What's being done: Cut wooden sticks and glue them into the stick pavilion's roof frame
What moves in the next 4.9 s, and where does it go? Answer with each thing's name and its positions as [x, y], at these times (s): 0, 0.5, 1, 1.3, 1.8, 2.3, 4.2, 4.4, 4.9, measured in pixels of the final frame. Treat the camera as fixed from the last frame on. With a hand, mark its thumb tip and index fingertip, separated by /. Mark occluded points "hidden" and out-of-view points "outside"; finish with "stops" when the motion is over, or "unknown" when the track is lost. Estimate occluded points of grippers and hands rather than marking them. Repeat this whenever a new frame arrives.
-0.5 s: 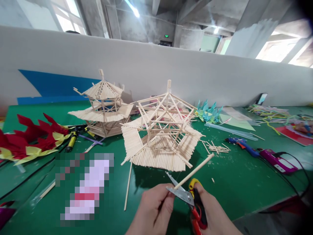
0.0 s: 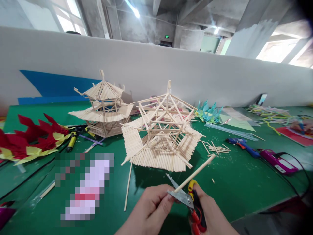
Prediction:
red and yellow scissors: [191, 200] [191, 201] [192, 202] [191, 199] [193, 203] [220, 182] [211, 171] stops
wooden stick: [192, 176] [191, 176] [195, 180] [192, 175] [196, 182] [190, 185] hidden hidden hidden
left hand: [176, 196]/[180, 210] [176, 195]/[180, 212] [176, 194]/[177, 212] [177, 193]/[181, 197] [177, 198]/[180, 215] [175, 201]/[177, 215] unknown

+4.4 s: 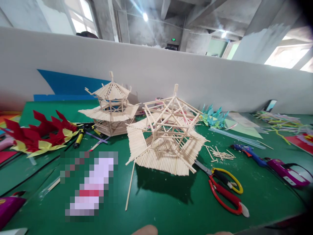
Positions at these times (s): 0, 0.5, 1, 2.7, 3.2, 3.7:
wooden stick: hidden hidden [182, 226] outside [189, 203] [174, 205]
short wooden stick piece: hidden hidden hidden outside [149, 184] [149, 184]

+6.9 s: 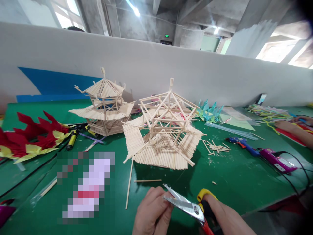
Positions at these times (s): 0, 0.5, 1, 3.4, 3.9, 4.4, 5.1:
red and yellow scissors: [198, 211] [201, 209] [204, 207] [217, 163] stops
wooden stick: hidden [173, 200] [171, 195] [205, 113] [156, 130] [119, 143] [124, 154]
stick pavilion with open roof frame: [164, 131] [164, 131] [164, 131] [164, 131] [164, 131] [164, 131] [164, 138]
left hand: [171, 206]/[176, 211] [174, 206]/[180, 201] [173, 194]/[176, 203] [135, 122]/[142, 115] unknown

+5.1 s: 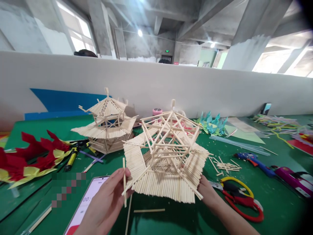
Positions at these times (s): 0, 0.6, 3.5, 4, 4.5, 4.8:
wooden stick: [125, 182] [121, 200] hidden hidden [150, 151] [158, 133]
stick pavilion with open roof frame: [167, 159] [168, 166] [171, 151] stops
blue hot glue gun: [253, 162] [253, 162] hidden hidden [227, 118] [223, 114]
left hand: [127, 171]/[128, 175] [126, 183]/[127, 188] unknown

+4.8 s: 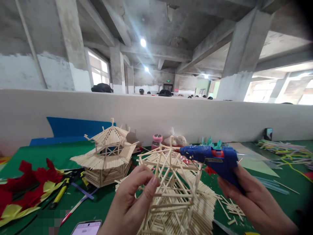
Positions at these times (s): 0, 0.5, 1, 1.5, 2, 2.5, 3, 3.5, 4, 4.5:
right hand: [221, 183]/[213, 168] [218, 183]/[213, 173] [218, 182]/[213, 171] [218, 183]/[211, 170] [218, 184]/[213, 172] [219, 185]/[216, 179] [218, 183]/[217, 181] [220, 185]/[218, 182] [218, 184]/[216, 179] [219, 180]/[221, 180]

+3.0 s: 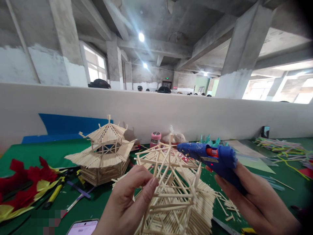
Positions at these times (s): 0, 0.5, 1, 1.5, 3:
right hand: [219, 183]/[218, 180] [222, 185]/[220, 181] [219, 184]/[217, 179] [220, 180]/[222, 180] [221, 184]/[215, 171]

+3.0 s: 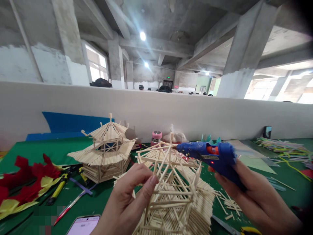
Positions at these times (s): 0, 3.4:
wooden stick: [156, 171] [149, 187]
blue hot glue gun: [212, 155] [227, 187]
left hand: [157, 179]/[154, 195] [152, 171]/[157, 178]
right hand: [220, 182]/[215, 169] [242, 215]/[229, 188]

